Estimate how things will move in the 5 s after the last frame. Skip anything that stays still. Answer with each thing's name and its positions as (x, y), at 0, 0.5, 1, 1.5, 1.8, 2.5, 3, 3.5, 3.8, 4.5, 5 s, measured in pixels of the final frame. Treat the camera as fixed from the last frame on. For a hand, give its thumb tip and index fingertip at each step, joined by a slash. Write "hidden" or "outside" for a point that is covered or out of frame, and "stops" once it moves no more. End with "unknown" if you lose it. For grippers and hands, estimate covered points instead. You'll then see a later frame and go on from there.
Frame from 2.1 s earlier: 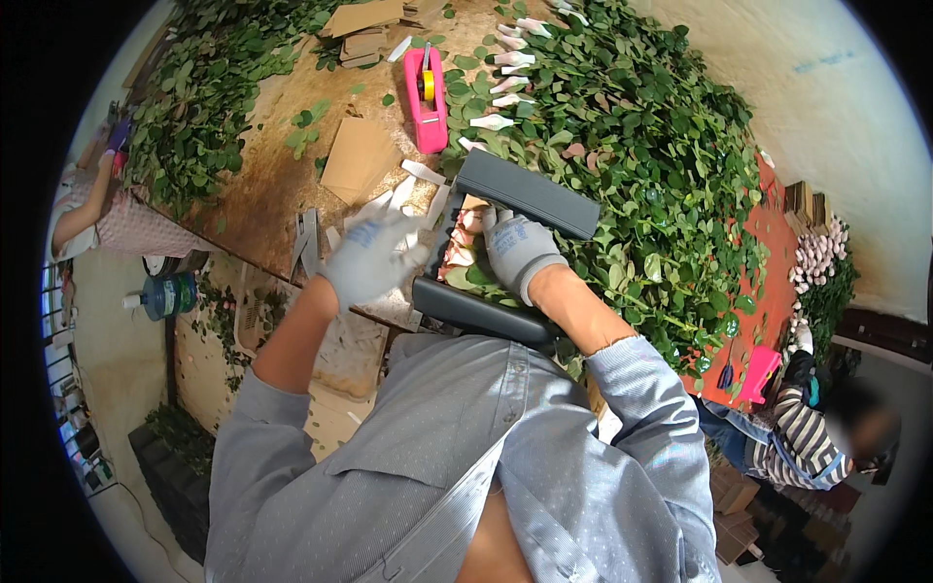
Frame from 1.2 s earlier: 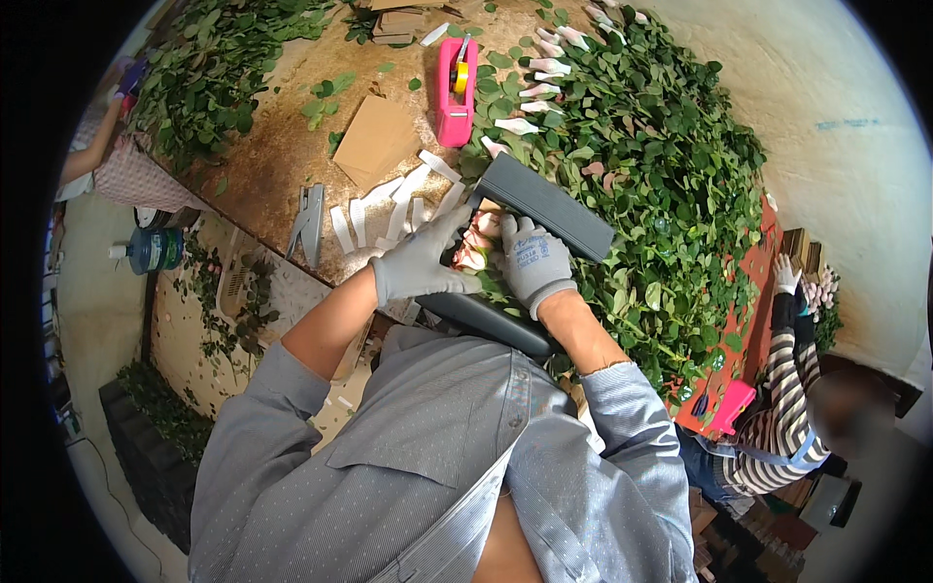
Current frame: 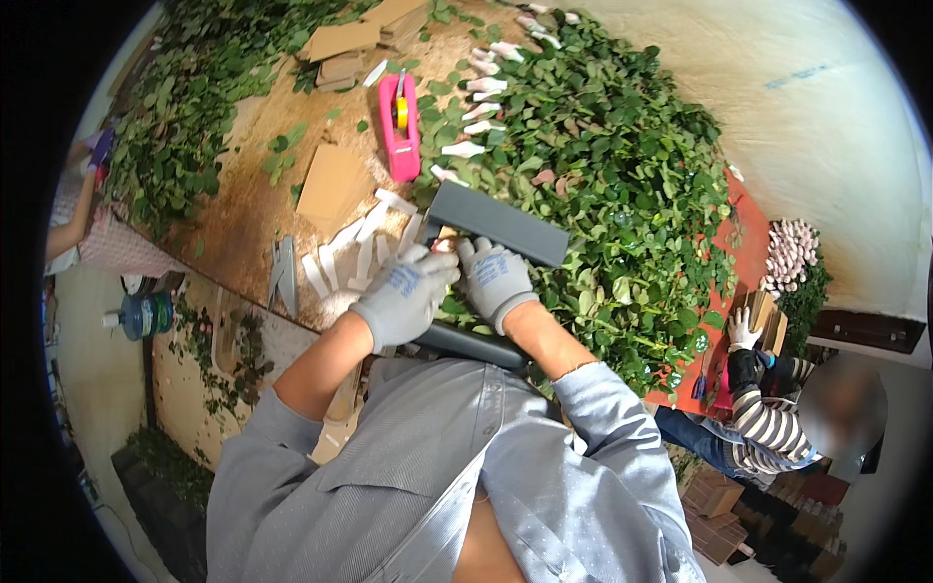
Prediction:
long-stemmed pink rose: hidden (543, 99) (543, 99) (558, 142) (597, 112) (694, 35) (695, 99) (777, 121) (818, 143) (829, 179) (844, 95)
right hand: (463, 274)/(466, 251) (461, 284)/(469, 252) (548, 113)/(549, 104) (564, 137)/(567, 129) (615, 120)/(614, 113) (711, 83)/(704, 54) (705, 139)/(702, 123) (760, 169)/(759, 130) (780, 151)/(785, 129) (851, 185)/(853, 169) (877, 132)/(881, 120)

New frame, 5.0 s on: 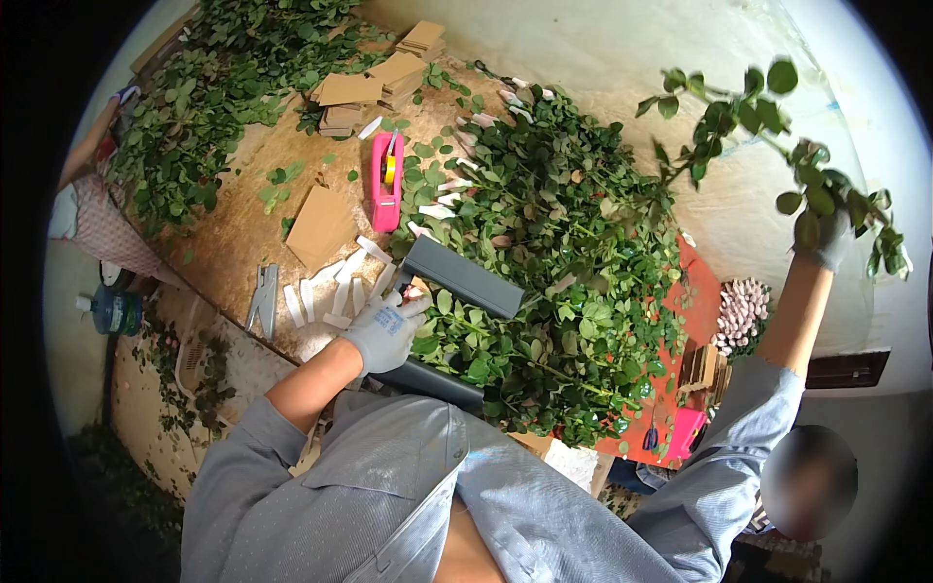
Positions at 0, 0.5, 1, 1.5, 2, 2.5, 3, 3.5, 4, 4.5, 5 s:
long-stemmed pink rose: (784, 156) (801, 75) (876, 283) (533, 325) (523, 339) (512, 340) (507, 342) (508, 336) stops
left hand: (407, 334)/(419, 320) (494, 233)/(479, 157) (507, 170)/(514, 154) (439, 174)/(440, 168) (403, 298)/(403, 283) (401, 294)/(405, 273) (378, 286)/(387, 276) (394, 297)/(394, 277) (417, 305)/(418, 287) (414, 312)/(415, 296) (408, 308)/(411, 296)
right hand: (815, 184)/(820, 172) (858, 130)/(863, 102) (893, 291)/(903, 272) (554, 337)/(553, 326) (530, 346)/(531, 336) (448, 305)/(454, 300) (447, 304)/(449, 295) (438, 307)/(445, 293) (428, 297)/(432, 288) (423, 301)/(432, 296) (418, 300)/(429, 294)

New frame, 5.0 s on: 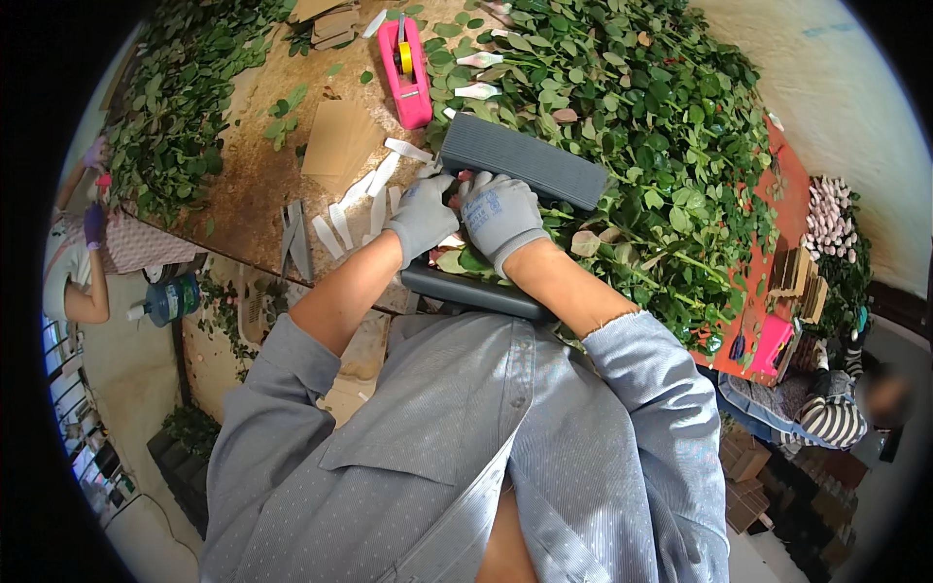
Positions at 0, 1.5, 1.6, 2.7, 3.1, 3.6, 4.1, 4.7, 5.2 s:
bunch of white net bud sleeves: (359, 208) (359, 208) (359, 208) (359, 208) (359, 208) (359, 208) (359, 208) (379, 213) (389, 202)
left hand: (460, 210)/(461, 195) (466, 252)/(471, 239) (466, 252)/(471, 239) (472, 247)/(468, 239) (474, 251)/(466, 247) (374, 284)/(370, 265) (373, 275)/(372, 263) (352, 241)/(361, 219) (390, 235)/(397, 212)
right hand: (468, 200)/(481, 191) (479, 221)/(479, 186) (480, 221)/(479, 186) (483, 214)/(483, 184) (486, 210)/(485, 184) (483, 244)/(492, 220) (484, 257)/(494, 237) (488, 236)/(497, 230) (483, 237)/(489, 233)

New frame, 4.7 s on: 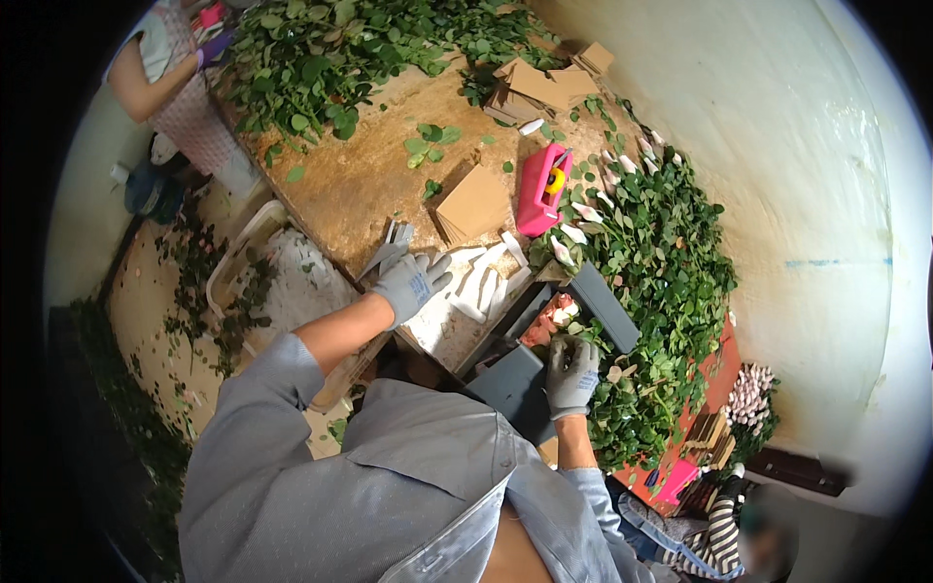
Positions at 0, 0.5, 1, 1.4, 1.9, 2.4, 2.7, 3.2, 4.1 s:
dark gray corrugated wrapping sheet: (554, 353) (554, 353) (554, 353) (554, 353) (554, 353) (554, 353) (554, 353) (554, 353) (553, 372)
bunch of white net bud sleeves: (469, 281) (483, 278) (479, 288) (419, 318) hidden hidden hidden hidden hidden
small bunch of white net bud sleeves: (503, 249) (503, 249) (503, 249) (503, 249) (503, 249) (513, 250) (515, 241) (465, 294) hidden
left hand: (426, 288)/(442, 275) (461, 301)/(477, 287) (470, 297)/(500, 279) (407, 324)/(425, 314) (376, 319)/(378, 286) (490, 261)/(488, 248) (501, 251)/(491, 236) (436, 302)/(432, 292) (487, 391)/(494, 343)
right hand: (560, 344)/(567, 342) (555, 343)/(560, 342) (550, 341)/(557, 341) (549, 338)/(554, 341) (549, 338)/(554, 338) (546, 334)/(550, 333) (545, 335)/(548, 334) (544, 334)/(548, 333) (542, 421)/(571, 399)

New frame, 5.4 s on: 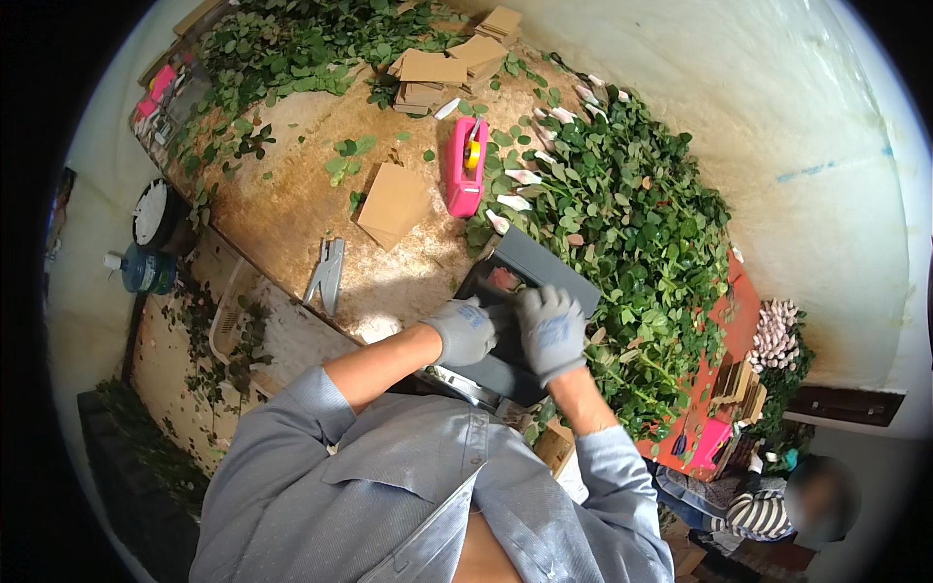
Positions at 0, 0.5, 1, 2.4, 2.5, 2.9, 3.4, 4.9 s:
left hand: (491, 341)/(486, 337) (493, 340)/(487, 335) (493, 341)/(485, 337) (347, 279)/(328, 247) (346, 284)/(326, 250) (436, 341)/(435, 308) (467, 356)/(480, 339) (467, 362)/(477, 349)
right hand: (525, 308)/(527, 301) (528, 280)/(529, 257) (508, 306)/(512, 278) (521, 306)/(516, 282) (521, 306)/(516, 282) (516, 306)/(511, 283) (493, 302)/(493, 286) (488, 310)/(493, 287)

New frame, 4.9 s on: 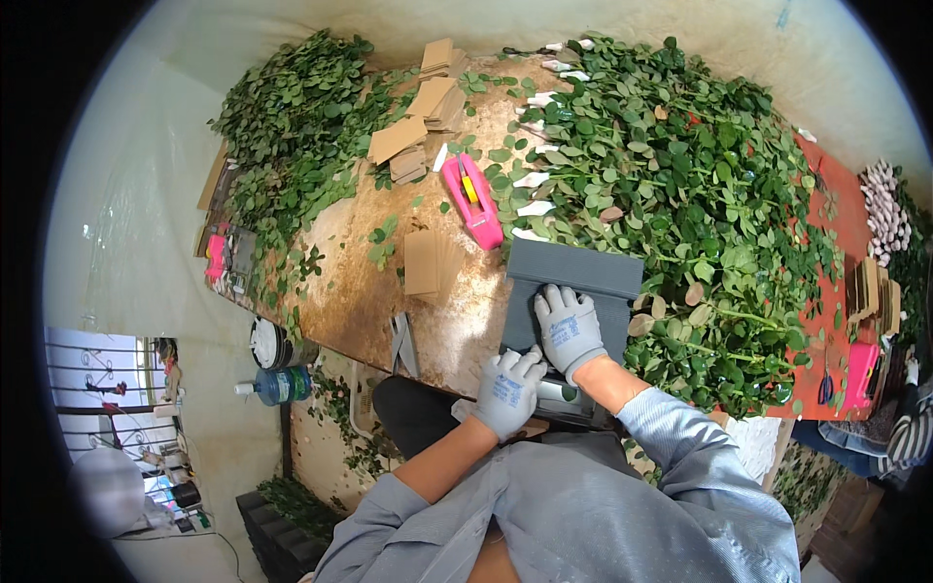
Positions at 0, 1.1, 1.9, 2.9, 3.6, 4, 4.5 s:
dark gray corrugated wrapping sheet: (569, 313) (566, 324) (569, 327) (567, 339) (573, 331) (575, 323) (565, 319)
brown cardboard piece: (424, 264) (424, 264) (435, 258) (550, 337) (548, 337) (545, 332) (534, 326)
left hand: (538, 383)/(544, 367) (467, 292)/(460, 288) (444, 263)/(400, 243) (557, 330)/(555, 317) (514, 384)/(515, 370) (537, 390)/(541, 361) (524, 391)/(534, 364)
right hand: (545, 325)/(542, 301) (554, 322)/(548, 303) (553, 334)/(545, 307) (563, 326)/(557, 310) (556, 329)/(584, 330) (553, 327)/(566, 317) (539, 335)/(541, 324)

